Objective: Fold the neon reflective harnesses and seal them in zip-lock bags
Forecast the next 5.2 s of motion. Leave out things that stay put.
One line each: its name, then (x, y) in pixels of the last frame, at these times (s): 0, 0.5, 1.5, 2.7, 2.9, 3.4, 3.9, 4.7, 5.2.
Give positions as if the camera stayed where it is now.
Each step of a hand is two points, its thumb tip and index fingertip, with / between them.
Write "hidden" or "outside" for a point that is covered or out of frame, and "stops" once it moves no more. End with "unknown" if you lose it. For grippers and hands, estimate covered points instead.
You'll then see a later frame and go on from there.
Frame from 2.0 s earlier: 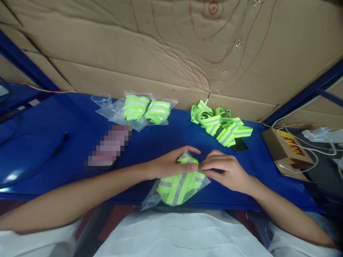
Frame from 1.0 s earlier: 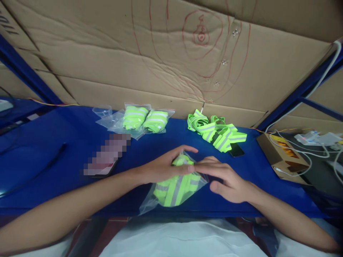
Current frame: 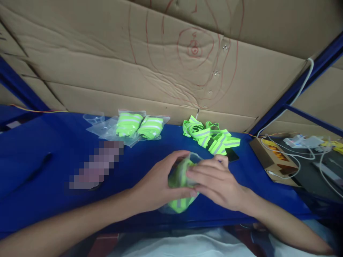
zip-lock bag with folded neon harness: (181, 187) (182, 194) (182, 192) (172, 177) (176, 180) (179, 183) (177, 188) (181, 197) (181, 201)
left hand: (196, 192)/(189, 155) (198, 200)/(201, 162) (187, 168)/(198, 166) (179, 147)/(183, 158) (183, 150)/(187, 158) (185, 152)/(190, 160) (185, 156)/(189, 163) (190, 163)/(195, 164) (192, 168)/(194, 170)
right hand: (197, 184)/(187, 174) (192, 227)/(181, 191) (198, 202)/(188, 171) (202, 165)/(202, 167) (201, 167)/(204, 170) (200, 170)/(199, 171) (198, 173)/(198, 174) (196, 174)/(198, 177) (194, 178)/(197, 179)

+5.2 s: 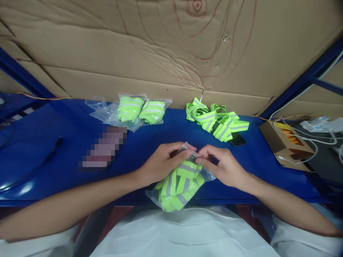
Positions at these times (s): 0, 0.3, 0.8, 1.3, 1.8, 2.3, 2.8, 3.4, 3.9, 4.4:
zip-lock bag with folded neon harness: (181, 182) (181, 182) (183, 186) (177, 193) (191, 154) (143, 95) (138, 94) stops
empty clear zip-lock bag: (107, 115) (107, 115) (107, 115) (107, 115) (107, 115) (107, 115) (95, 112) (185, 132) (187, 139) (176, 137)
left hand: (194, 151)/(197, 153) (192, 153)/(193, 156) (190, 154)/(193, 160) (188, 156)/(191, 159) (189, 165)/(188, 140) (148, 109)/(138, 88) (130, 121)/(133, 123) (164, 139)/(171, 137) (184, 157)/(184, 159) (180, 140)/(170, 140)
right hand: (196, 161)/(199, 162) (195, 160)/(198, 162) (194, 161)/(198, 163) (196, 166)/(197, 167) (215, 138)/(208, 145) (208, 155)/(208, 155) (209, 155)/(207, 153) (206, 152)/(203, 140) (210, 147)/(206, 142) (205, 160)/(196, 158)

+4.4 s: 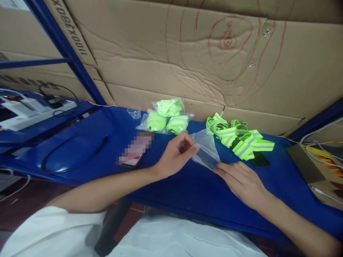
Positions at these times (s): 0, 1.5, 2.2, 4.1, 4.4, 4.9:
empty clear zip-lock bag: (204, 148) (212, 177) (212, 169) (183, 142) stops
neon reflective harness with black buckle: (247, 142) (247, 142) (247, 142) (248, 137) (214, 166) (208, 156)
left hand: (205, 152)/(194, 151) (203, 187)/(213, 157) (199, 192)/(215, 154) (207, 168)/(208, 153) (212, 179)/(215, 152) (201, 155)/(202, 145)
right hand: (225, 175)/(216, 172) (219, 188)/(200, 179) (215, 190)/(203, 170) (250, 150)/(259, 135) (215, 204)/(208, 171) (214, 182)/(212, 153)

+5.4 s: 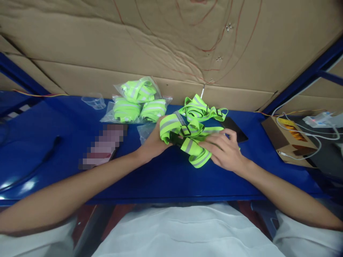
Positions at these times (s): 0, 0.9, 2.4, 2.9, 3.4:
neon reflective harness with black buckle: (189, 138) (202, 141) (198, 141) (199, 138) (204, 147)
left hand: (184, 141)/(177, 120) (183, 147)/(191, 140) (188, 153)/(189, 147) stops
right hand: (211, 147)/(200, 144) (197, 185)/(185, 162) (207, 149)/(202, 147) (206, 150)/(203, 152) (211, 137)/(214, 139)

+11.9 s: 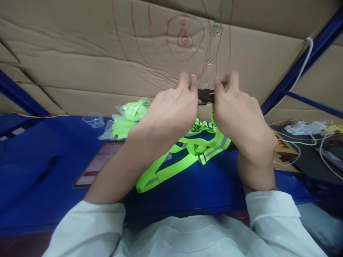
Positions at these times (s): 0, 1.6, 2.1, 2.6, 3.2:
neon reflective harness with black buckle: (196, 146) (205, 123) (202, 121) (204, 113) (203, 114)
left hand: (195, 106)/(196, 79) (216, 75)/(221, 76) (207, 75)/(209, 79) (215, 81)/(217, 87) (215, 88)/(216, 83)
right hand: (218, 95)/(212, 86) (217, 66)/(224, 47) (215, 80)/(212, 59) (225, 56)/(221, 61) (215, 65)/(205, 79)

